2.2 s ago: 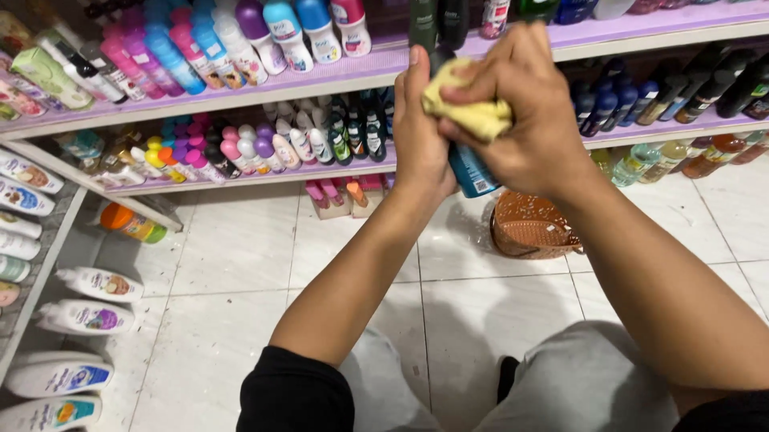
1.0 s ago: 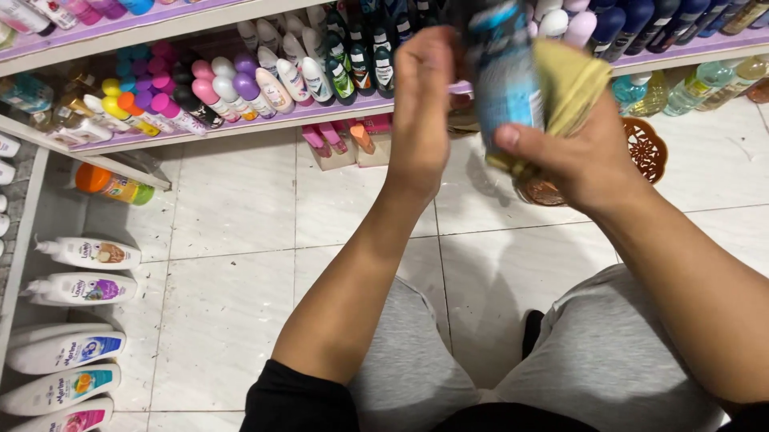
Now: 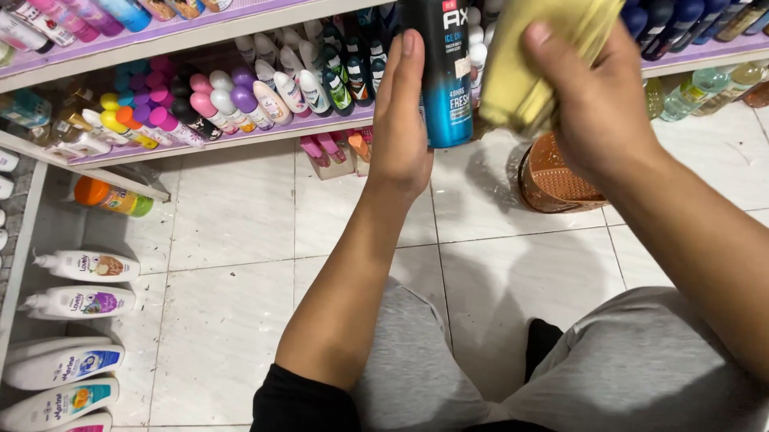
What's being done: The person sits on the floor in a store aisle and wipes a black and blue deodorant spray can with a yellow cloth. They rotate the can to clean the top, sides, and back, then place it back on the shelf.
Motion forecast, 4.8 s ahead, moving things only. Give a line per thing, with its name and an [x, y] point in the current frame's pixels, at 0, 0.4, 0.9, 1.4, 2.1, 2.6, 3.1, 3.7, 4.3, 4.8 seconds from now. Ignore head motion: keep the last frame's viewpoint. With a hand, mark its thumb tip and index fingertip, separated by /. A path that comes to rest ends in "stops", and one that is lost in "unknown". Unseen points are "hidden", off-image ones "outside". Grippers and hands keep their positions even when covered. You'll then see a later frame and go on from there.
black and blue deodorant spray can: [446, 60] [493, 78] [427, 72] [493, 89] [498, 90] [485, 88] [475, 75] stops
yellow cloth: [541, 58] [578, 59] [512, 144] [562, 70] [548, 74] [535, 82] [520, 99] stops
left hand: [416, 45]/[434, 17] [453, 59]/[467, 35] [386, 56]/[396, 39] [456, 80]/[458, 66] [466, 77]/[460, 60] [457, 75]/[453, 57] [448, 71]/[435, 53] [449, 73]/[435, 58] stops
right hand: [533, 40]/[543, 16] [552, 65]/[585, 11] [490, 157]/[487, 103] [513, 116]/[571, 4] [455, 170]/[582, 6] [472, 168]/[550, 10] [471, 171]/[537, 34] [470, 176]/[541, 30] stops

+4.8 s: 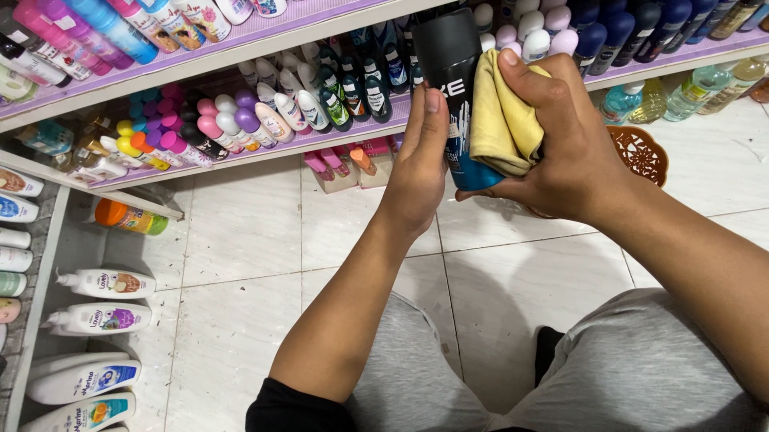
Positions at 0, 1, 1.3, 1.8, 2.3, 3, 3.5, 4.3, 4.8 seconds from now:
black and blue deodorant spray can: [459, 101] [459, 101] [460, 102] [461, 103] [458, 110] [448, 107] [476, 114] [452, 105] [444, 104]
yellow cloth: [505, 116] [507, 117] [509, 117] [506, 119] [500, 128] [505, 185] [531, 96] [498, 157] [492, 156]
left hand: [432, 97]/[423, 85] [432, 100]/[421, 84] [433, 101]/[422, 85] [431, 103]/[421, 86] [432, 101]/[441, 76] [423, 96]/[453, 90] [437, 108]/[437, 90] [421, 107]/[444, 67] [425, 105]/[435, 60]
right hand: [460, 196]/[513, 56] [459, 197]/[513, 56] [460, 198]/[513, 55] [463, 215]/[508, 47] [465, 203]/[497, 61] [466, 184]/[474, 138] [493, 170]/[535, 35] [466, 170]/[484, 106] [493, 155]/[474, 111]

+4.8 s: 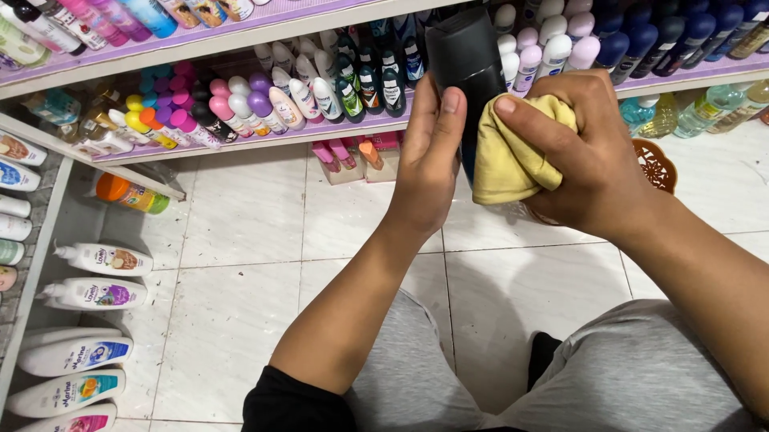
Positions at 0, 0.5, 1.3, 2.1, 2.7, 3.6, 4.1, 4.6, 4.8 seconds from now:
black and blue deodorant spray can: [473, 96] [465, 102] [472, 114] [433, 109] [473, 102] [475, 121] [462, 120] [470, 129] [478, 134]
yellow cloth: [517, 152] [501, 169] [518, 136] [557, 131] [479, 173] [511, 133] [454, 215] [573, 124] [570, 115]
left hand: [454, 96]/[467, 51] [436, 94]/[429, 75] [460, 102]/[470, 67] [393, 77]/[450, 77] [443, 93]/[437, 72] [454, 92]/[468, 68] [430, 84]/[439, 83] [436, 83]/[490, 89] [451, 99]/[453, 86]
right hand: [515, 153]/[505, 105] [487, 184]/[482, 128] [484, 193]/[524, 76] [497, 179]/[536, 91] [478, 191]/[475, 139] [471, 208]/[524, 67] [469, 206]/[447, 175] [511, 182]/[583, 62] [510, 163]/[574, 58]

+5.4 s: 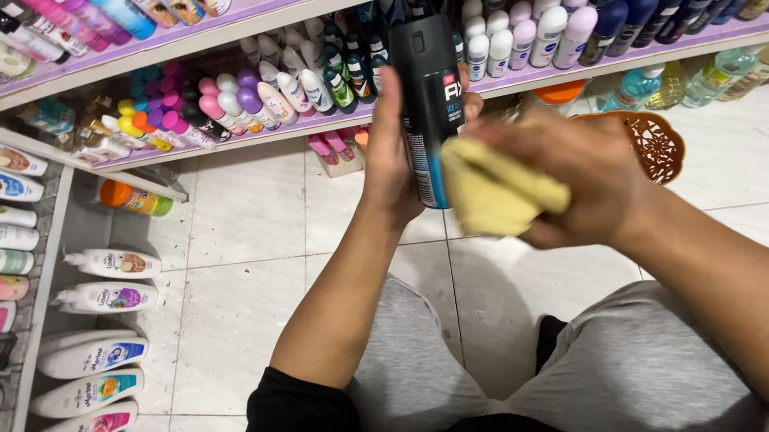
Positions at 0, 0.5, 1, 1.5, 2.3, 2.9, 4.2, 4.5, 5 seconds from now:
black and blue deodorant spray can: [433, 112] [452, 113] [453, 116] stops
yellow cloth: [496, 188] [552, 118] [548, 122] [543, 124] [539, 127] stops
left hand: [385, 70]/[459, 69] [405, 71]/[468, 56] [406, 72]/[467, 48] [408, 72]/[460, 45] stops
right hand: [489, 204]/[472, 137] [500, 163]/[542, 59] [496, 170]/[537, 63] [491, 174]/[527, 68] [490, 177]/[523, 70] stops

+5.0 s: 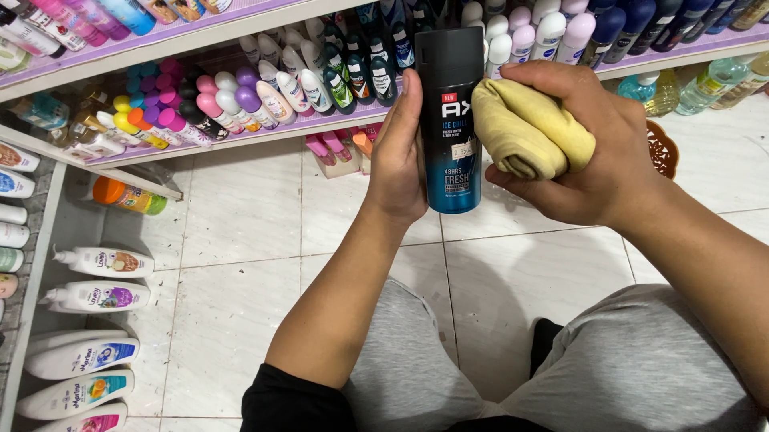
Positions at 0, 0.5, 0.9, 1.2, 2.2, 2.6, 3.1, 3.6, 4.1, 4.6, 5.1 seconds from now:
black and blue deodorant spray can: [452, 121] [452, 122] [446, 122] [446, 122] [440, 129] [447, 137] [454, 129] [447, 128] [413, 114] [454, 120] [435, 109]
yellow cloth: [531, 128] [529, 130] [524, 130] [522, 129] [514, 134] [516, 138] [496, 106] [485, 131] [514, 182] [502, 109] [473, 162]
left hand: [411, 76]/[459, 50] [411, 77]/[460, 51] [405, 77]/[460, 58] [408, 79]/[452, 55] [411, 84]/[444, 71] [402, 89]/[430, 72] [406, 91]/[425, 81] [405, 94]/[419, 76] [351, 72]/[446, 83] [428, 83]/[443, 45] [392, 78]/[400, 65]
right hand: [485, 178]/[514, 73] [484, 178]/[513, 78] [480, 178]/[508, 76] [479, 177]/[504, 76] [476, 187]/[494, 82] [487, 167]/[503, 84] [475, 235]/[499, 37] [459, 206]/[493, 66] [469, 192]/[486, 151] [469, 208]/[501, 49] [450, 199]/[440, 138]

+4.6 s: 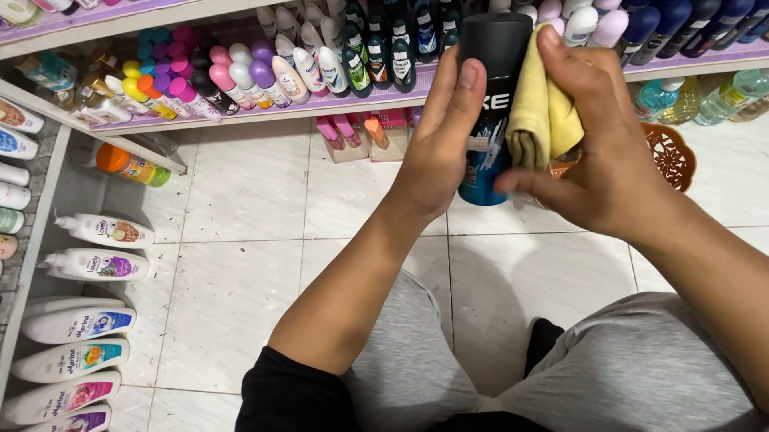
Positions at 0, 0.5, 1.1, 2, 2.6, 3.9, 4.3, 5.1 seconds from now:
black and blue deodorant spray can: [491, 110] [468, 99] [483, 116] [480, 114] [497, 110] [508, 120] [490, 126] [486, 109]
yellow cloth: [543, 102] [504, 156] [581, 101] [495, 220] [505, 190] [563, 125] [563, 136] [599, 130]
left hand: [471, 69]/[484, 33] [431, 62]/[434, 51] [443, 57]/[486, 70] [454, 62]/[487, 64] [466, 69]/[476, 55] [497, 102]/[518, 58] [507, 117]/[505, 61] [535, 135]/[475, 62]
right hand: [495, 203]/[552, 39] [475, 193]/[475, 129] [526, 197]/[602, 38] [473, 193]/[472, 189] [492, 208]/[488, 166] [504, 202]/[580, 66] [512, 202]/[575, 73] [555, 192]/[624, 39]

